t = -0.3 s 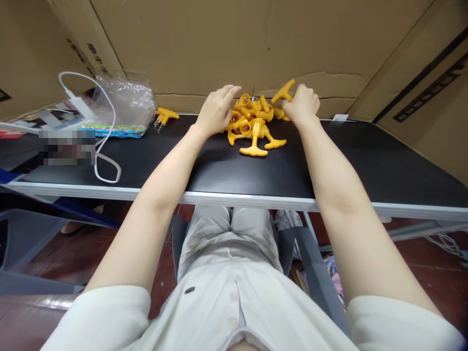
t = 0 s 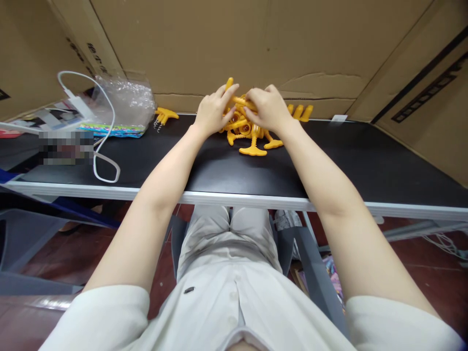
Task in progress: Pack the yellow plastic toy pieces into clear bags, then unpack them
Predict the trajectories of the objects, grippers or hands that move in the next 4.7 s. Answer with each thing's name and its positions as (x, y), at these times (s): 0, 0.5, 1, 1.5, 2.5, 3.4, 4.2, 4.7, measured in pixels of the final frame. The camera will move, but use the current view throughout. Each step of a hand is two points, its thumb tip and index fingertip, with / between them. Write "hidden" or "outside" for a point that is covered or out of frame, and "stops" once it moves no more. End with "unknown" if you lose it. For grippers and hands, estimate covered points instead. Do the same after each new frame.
yellow T-handle corkscrew: (230, 94) (226, 99) (226, 100) (227, 107) (229, 103) (206, 97) (173, 112) (171, 110)
yellow plastic sleeve: (247, 103) (244, 110) (244, 103) (244, 103) (247, 101) (304, 116) (294, 118) (287, 116)
left hand: (235, 115)/(239, 88) (225, 113)/(232, 95) (231, 108)/(236, 95) (234, 112)/(236, 105) (237, 110)/(237, 102) (218, 101)/(217, 106) (199, 116)/(186, 105) unknown
right hand: (246, 108)/(241, 104) (241, 114)/(238, 111) (247, 105)/(242, 107) (249, 101)/(242, 106) (251, 101)/(244, 107) (298, 115)/(300, 112) (287, 127)/(291, 126) (288, 124)/(288, 117)

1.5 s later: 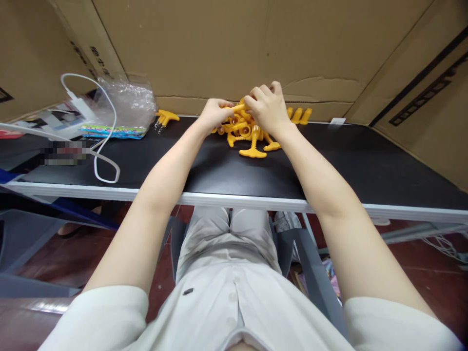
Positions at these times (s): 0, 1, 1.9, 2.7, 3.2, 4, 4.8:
yellow T-handle corkscrew: (227, 109) (229, 105) (207, 99) (174, 114) (171, 112) (167, 108) (175, 115)
yellow plastic sleeve: (244, 105) (246, 104) (303, 119) (293, 120) (286, 119) (288, 116) (285, 114)
left hand: (234, 114)/(236, 108) (237, 113)/(237, 105) (218, 104)/(217, 108) (200, 118)/(186, 108) unknown
right hand: (248, 104)/(242, 108) (251, 103)/(243, 110) (297, 117)/(299, 115) (286, 129)/(290, 128) (287, 127)/(287, 119) (282, 129)/(284, 123) (282, 118)/(283, 113)

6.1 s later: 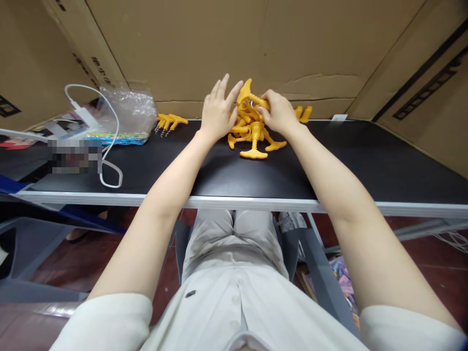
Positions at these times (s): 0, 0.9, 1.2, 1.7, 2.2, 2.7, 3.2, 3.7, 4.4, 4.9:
yellow T-handle corkscrew: (245, 93) (233, 115) (233, 117) (234, 119) (208, 111) (176, 115) (176, 112) (181, 120) stops
yellow plastic sleeve: (261, 102) (250, 114) (249, 117) (251, 117) (284, 103) (299, 113) (299, 118) (297, 118) (281, 117) (278, 114)
left hand: (236, 112)/(244, 82) (232, 121)/(232, 116) (233, 124)/(232, 120) (233, 125)/(233, 123) (209, 116)/(209, 114) (185, 125)/(183, 119) (197, 132)/(190, 113) (194, 134)/(187, 127) (183, 129)/(188, 124) (185, 129)/(188, 123)
right hand: (253, 105)/(256, 102) (251, 113)/(247, 109) (249, 118)/(247, 113) (252, 117)/(248, 112) (273, 100)/(276, 101) (293, 113)/(298, 115) (296, 119)/(299, 119) (287, 121)/(293, 120) (275, 131)/(276, 126) (273, 130)/(275, 125)

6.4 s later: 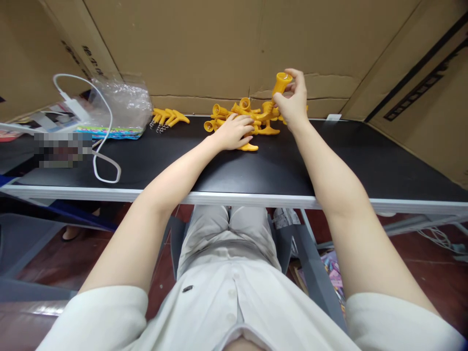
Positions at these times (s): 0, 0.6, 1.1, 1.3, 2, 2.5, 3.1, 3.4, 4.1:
yellow T-handle corkscrew: (268, 128) (229, 98) (227, 93) (227, 99) (229, 101) (228, 102) (231, 107) stops
yellow plastic sleeve: (280, 90) (260, 91) (252, 104) (250, 111) stops
left hand: (249, 138)/(255, 134) (239, 108)/(240, 85) (233, 106)/(234, 87) (229, 111)/(233, 96) (230, 114)/(235, 99) (230, 113)/(235, 99) (233, 115)/(237, 104) stops
right hand: (270, 96)/(280, 74) (242, 87)/(253, 82) (238, 106)/(245, 104) (239, 115)/(244, 108) (249, 107)/(244, 104) (250, 110)/(244, 101) (247, 103)/(247, 104) (249, 109)/(249, 104) (248, 109)/(246, 107)

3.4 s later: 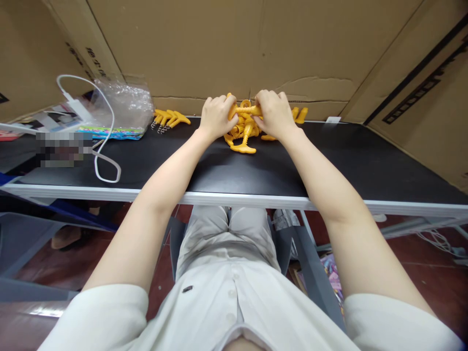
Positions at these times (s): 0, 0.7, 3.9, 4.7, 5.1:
yellow T-handle corkscrew: (232, 108) (231, 108) (167, 112) (172, 112) (174, 112)
yellow plastic sleeve: (252, 110) (251, 110) (284, 117) stops
left hand: (233, 117)/(238, 106) (230, 117)/(236, 107) (182, 119)/(178, 114) (187, 121)/(183, 116) (190, 126)/(181, 117)
right hand: (249, 111)/(249, 106) (248, 111)/(246, 109) (278, 131)/(278, 127) (280, 133)/(277, 129) (274, 123)/(275, 126)

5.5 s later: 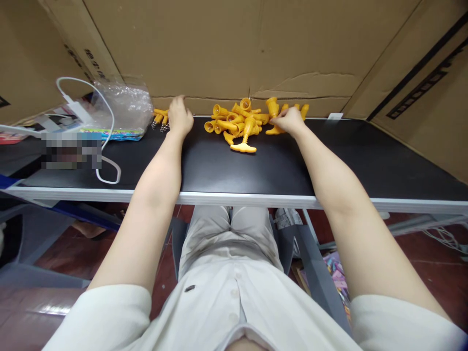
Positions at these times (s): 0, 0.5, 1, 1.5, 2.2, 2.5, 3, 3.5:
yellow T-handle corkscrew: (276, 129) (240, 114) (234, 112) (226, 106) (229, 113) (225, 109) (194, 104) (182, 107)
yellow plastic sleeve: (273, 107) (268, 89) (261, 95) (250, 112) (248, 116) (262, 111) (293, 112) (298, 117)
left hand: (191, 114)/(191, 98) (244, 118)/(245, 106) (241, 114)/(242, 110) (224, 115)/(227, 103) (227, 120)/(231, 109) (222, 116)/(223, 106) (199, 112)/(197, 106) (192, 116)/(191, 108)
right hand: (271, 122)/(272, 124) (239, 99)/(249, 91) (242, 100)/(247, 97) (238, 114)/(246, 112) (244, 120)/(245, 115) (248, 115)/(253, 108) (278, 109)/(288, 110) (288, 107)/(296, 114)

